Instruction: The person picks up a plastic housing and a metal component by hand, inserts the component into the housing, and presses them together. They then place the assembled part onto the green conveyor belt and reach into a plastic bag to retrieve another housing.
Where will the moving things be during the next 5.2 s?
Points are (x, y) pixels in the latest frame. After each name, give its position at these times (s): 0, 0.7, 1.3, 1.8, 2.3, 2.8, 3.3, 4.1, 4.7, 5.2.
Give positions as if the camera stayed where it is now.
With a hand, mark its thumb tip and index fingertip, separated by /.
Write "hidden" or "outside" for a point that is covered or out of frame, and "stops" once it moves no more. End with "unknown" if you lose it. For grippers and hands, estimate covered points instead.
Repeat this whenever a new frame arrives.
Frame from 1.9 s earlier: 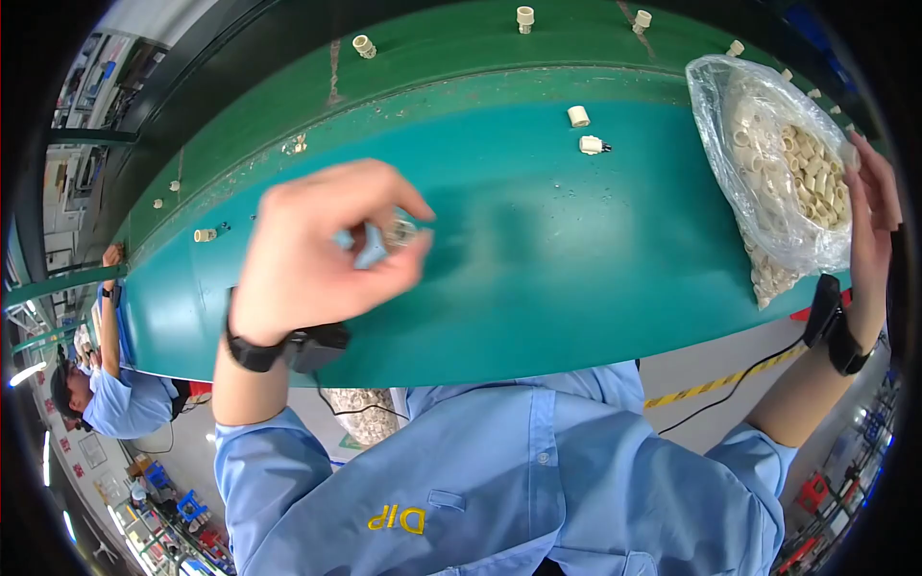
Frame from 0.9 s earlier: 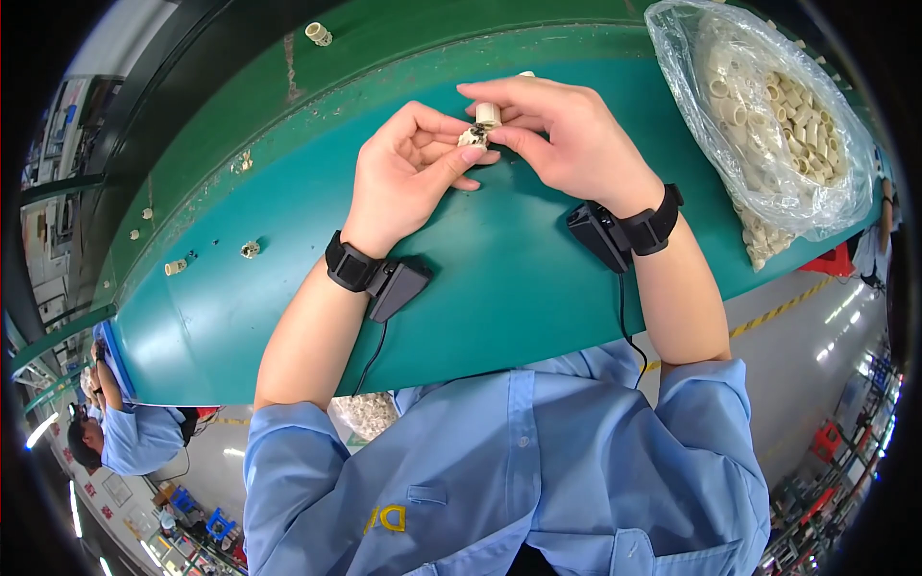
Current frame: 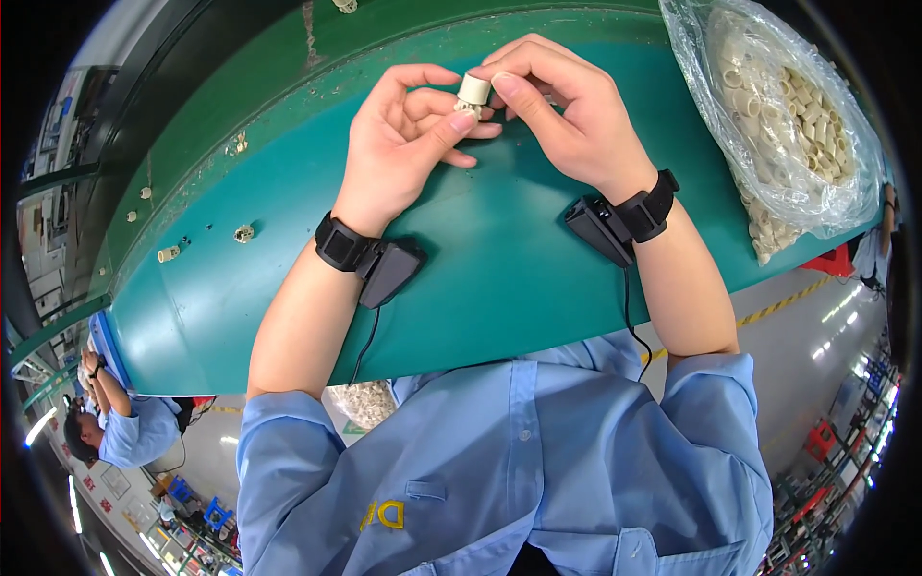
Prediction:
cream socket core with metal contacts: (467, 111) (478, 139) (518, 153) (347, 23) (258, 44) stops
cream plastic housing: (474, 89) (469, 114) (501, 132) (342, 9) (246, 38) stops
cream socket core with metal contacts: (145, 192) (145, 192) (145, 192) (145, 192) (145, 192) hidden hidden (372, 135) (363, 172) (352, 166)
cream plastic housing: hidden hidden hidden hidden hidden hidden (609, 125) (355, 108) (331, 159) (327, 144)
left hand: (465, 114)/(456, 80) (452, 114)/(473, 99) (486, 140)/(497, 125) (347, 27)/(337, 22) (243, 36)/(224, 29) (150, 164)/(145, 164) (191, 142)/(194, 144) (391, 141)/(386, 96) (388, 169)/(392, 95) (353, 137)/(398, 97)
right hand: (500, 97)/(483, 72) (480, 151)/(467, 98) (499, 174)/(478, 127) (782, 147)/(806, 128) (821, 138)/(822, 132) (842, 129)/(848, 129) (624, 142)/(633, 124) (401, 115)/(388, 90) (389, 152)/(362, 133) (371, 188)/(354, 121)

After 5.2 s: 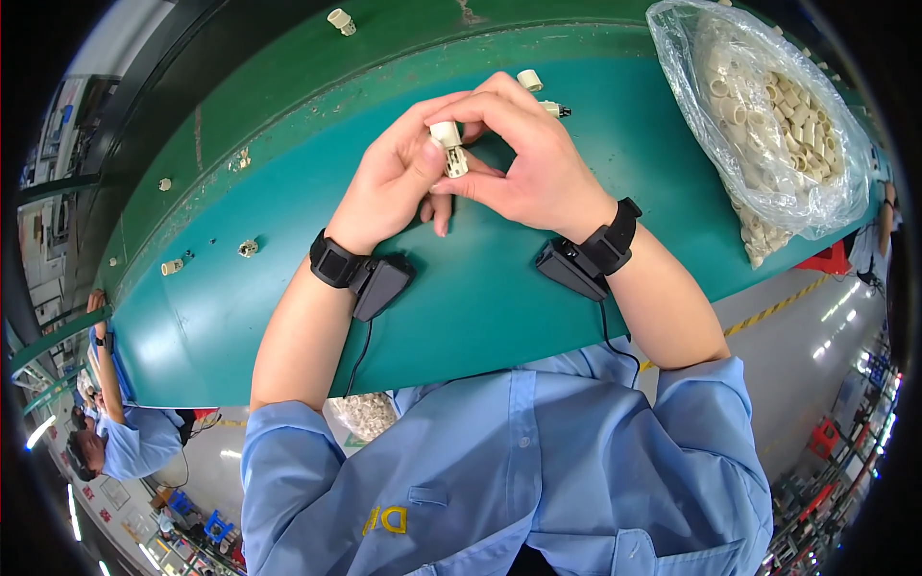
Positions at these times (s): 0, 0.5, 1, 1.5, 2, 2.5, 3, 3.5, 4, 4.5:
cream socket core with metal contacts: (455, 161) (475, 159) (385, 76) (323, 29) outside stops
cream plastic housing: (445, 135) (462, 135) (669, 130) (317, 15) outside stops
cream socket core with metal contacts: (164, 184) (164, 184) (164, 184) (174, 167) (183, 150) (166, 139) (438, 165) (447, 115) (470, 131) (468, 134)
cream plastic housing: hidden hidden hidden hidden hidden hidden (509, 90) (497, 82) (479, 100) (474, 111)
left hand: (440, 135)/(469, 102) (440, 132)/(476, 128) (466, 121)/(468, 95) (288, 48)/(274, 39) (181, 155)/(169, 142) (180, 139)/(172, 139) (455, 178)/(457, 170) (463, 128)/(473, 96) (474, 140)/(463, 128) (471, 137)/(453, 100)
right hand: (446, 187)/(437, 120) (461, 180)/(459, 121) (596, 186)/(606, 151) (814, 145)/(816, 141) (813, 167)/(806, 150) (828, 146)/(818, 128) (523, 111)/(496, 65) (500, 86)/(484, 68) (493, 94)/(471, 81) (487, 108)/(473, 91)

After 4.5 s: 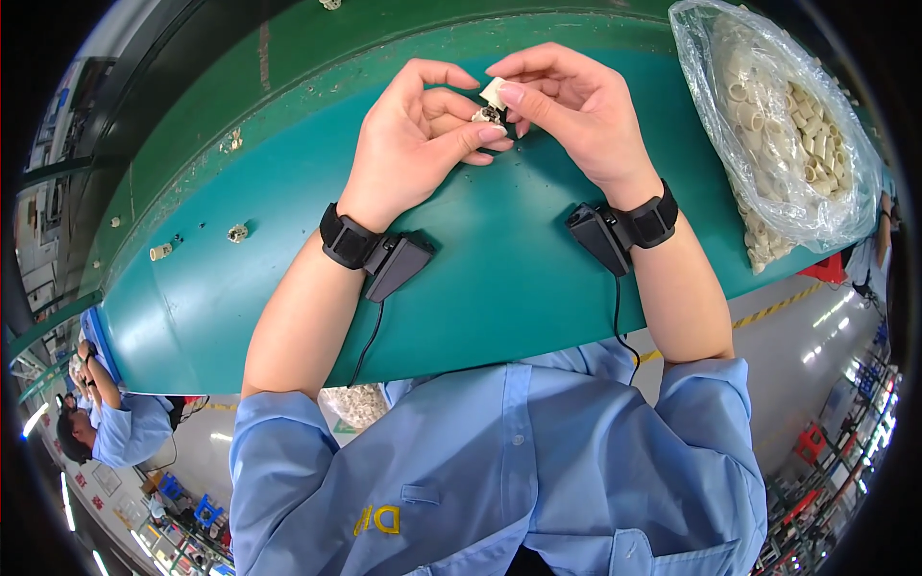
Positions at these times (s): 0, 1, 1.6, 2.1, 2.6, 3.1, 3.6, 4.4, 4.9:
cream socket core with metal contacts: (488, 118) (506, 110) (543, 112) (256, 51) (248, 39) stops
cream plastic housing: (496, 94) (492, 86) (562, 96) (242, 47) (235, 33) stops
cream socket core with metal contacts: (238, 232) (238, 232) (238, 232) (238, 232) (238, 232) (319, 190) (463, 120) (469, 136) (458, 133)
cream plastic housing: hidden hidden hidden hidden hidden (815, 124) (501, 80) (475, 101) (452, 104)
left hand: (487, 122)/(470, 81) (464, 91)/(483, 79) (476, 101)/(478, 76) (251, 52)/(243, 41) (229, 204)/(225, 171) (311, 207)/(317, 182) (472, 135)/(474, 99) (474, 138)/(455, 56) (458, 130)/(445, 55)
right hand: (509, 91)/(494, 72) (493, 127)/(486, 73) (568, 156)/(565, 112) (826, 162)/(823, 144) (822, 163)/(810, 142) (824, 159)/(822, 123) (498, 71)/(483, 67) (483, 114)/(470, 96) (469, 153)/(452, 99)

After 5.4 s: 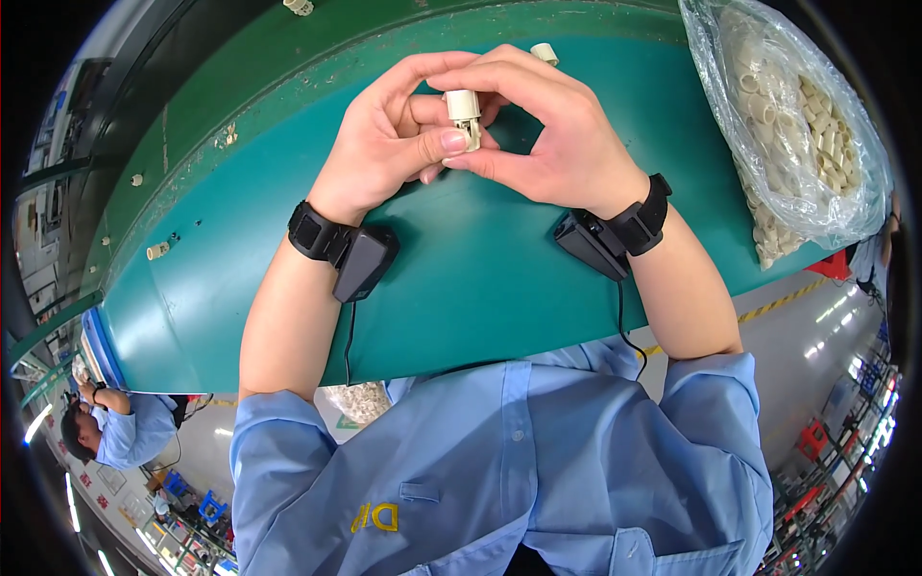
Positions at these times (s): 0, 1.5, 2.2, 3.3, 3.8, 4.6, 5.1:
cream socket core with metal contacts: (467, 134) (449, 69) (240, 34) outside outside outside hidden
cream plastic housing: (461, 105) (494, 15) (232, 28) outside outside outside hidden
cream socket core with metal contacts: (574, 86) (574, 86) (574, 86) hidden hidden (455, 104) (466, 112)
black and metal contact insert: (595, 90) (595, 90) (595, 90) hidden hidden (509, 91) (501, 96)
left hand: (468, 133)/(471, 60) (390, 46)/(444, 31) (251, 33)/(233, 31) (524, 157)/(544, 129) (523, 157)/(527, 103) (456, 108)/(461, 77) (467, 123)/(473, 87)
right hand: (459, 155)/(452, 93) (516, 122)/(490, 31) (635, 45)/(624, 14) (531, 150)/(551, 134) (495, 130)/(532, 150) (515, 101)/(510, 92) (522, 100)/(508, 74)

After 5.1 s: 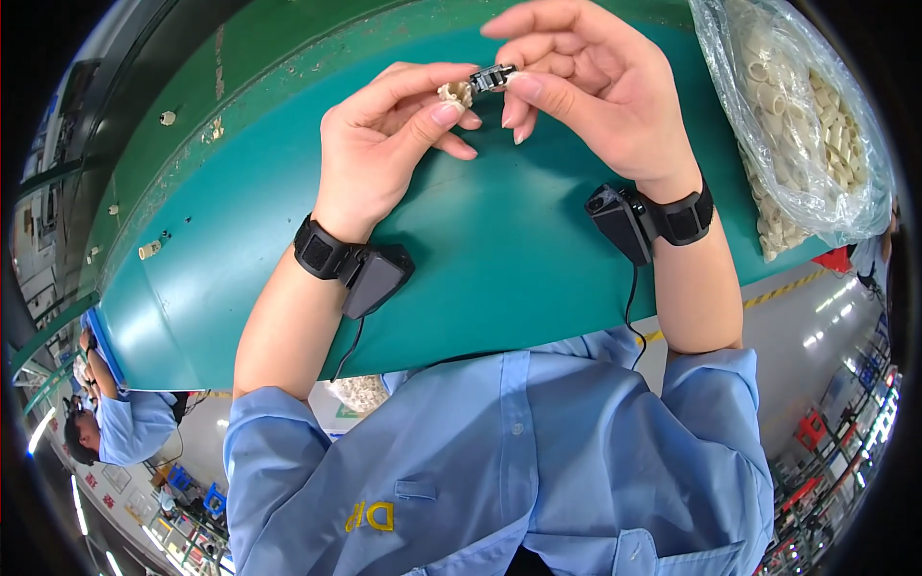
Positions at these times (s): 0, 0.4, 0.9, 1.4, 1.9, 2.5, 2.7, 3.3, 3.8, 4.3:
cream socket core with metal contacts: (455, 96) (464, 125) (472, 133) (470, 139) (478, 134) (467, 119) (457, 112) (459, 117) (504, 110) (521, 137)
black and metal contact insert: (491, 78) (493, 109) (489, 126) (480, 136) (480, 133) (471, 114) (462, 105) hidden hidden hidden
cream plastic housing: (555, 29) (555, 29) (555, 29) (555, 29) (563, 40) (494, 76) (482, 92) (451, 95) (492, 66) (502, 89)
left hand: (454, 109)/(459, 69) (450, 129)/(468, 96) (459, 141)/(473, 109) (461, 142)/(472, 107) (465, 145)/(476, 108) (456, 129)/(466, 94) (450, 123)/(457, 89) (440, 104)/(450, 82) (448, 100)/(470, 93) (459, 110)/(493, 98)
right hand: (513, 82)/(496, 53) (525, 104)/(510, 82) (520, 127)/(510, 100) (506, 128)/(499, 118) (576, 38)/(578, 17) (497, 105)/(500, 76) (501, 96)/(499, 61) (474, 117)/(462, 65) (481, 136)/(480, 31) (490, 164)/(496, 55)

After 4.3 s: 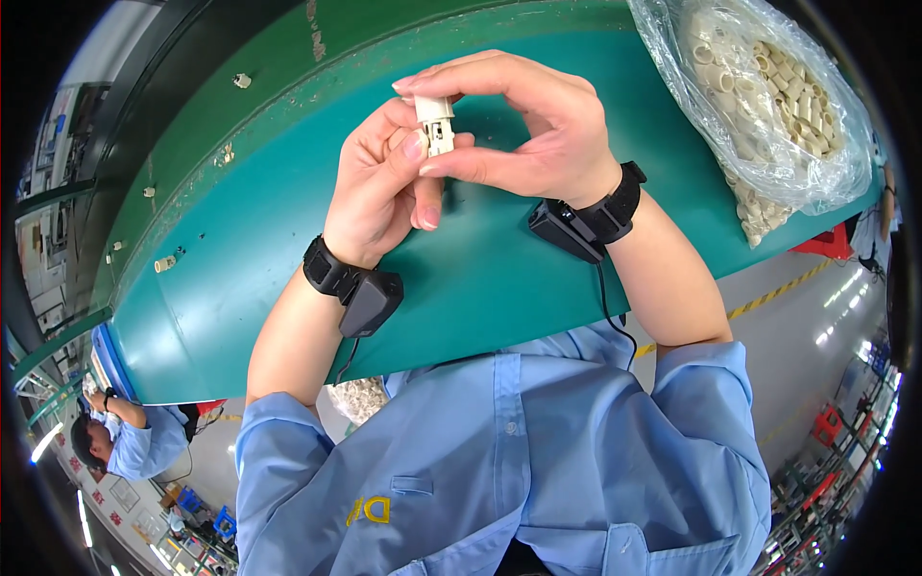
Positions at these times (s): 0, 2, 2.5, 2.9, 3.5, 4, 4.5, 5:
cream socket core with metal contacts: (438, 137) (460, 154) (312, 68) (255, 51) (251, 43) stops
cream plastic housing: (432, 107) (448, 125) (305, 58) (248, 46) (238, 38) stops
cream socket core with metal contacts: (242, 81) (242, 81) (242, 81) (242, 81) outside (404, 103) (412, 114) (423, 139)
cream plastic housing: hidden hidden hidden hidden (823, 63) (443, 45) (438, 97) (418, 130)
left hand: (410, 127)/(440, 116) (437, 119)/(446, 130) (310, 73)/(307, 61) (255, 51)/(251, 45) (334, 14)/outside (442, 126)/(417, 107) (444, 133)/(420, 120) (451, 149)/(436, 121)
right hand: (435, 164)/(424, 83) (459, 173)/(429, 110) (709, 93)/(722, 55) (782, 78)/(778, 59) unknown

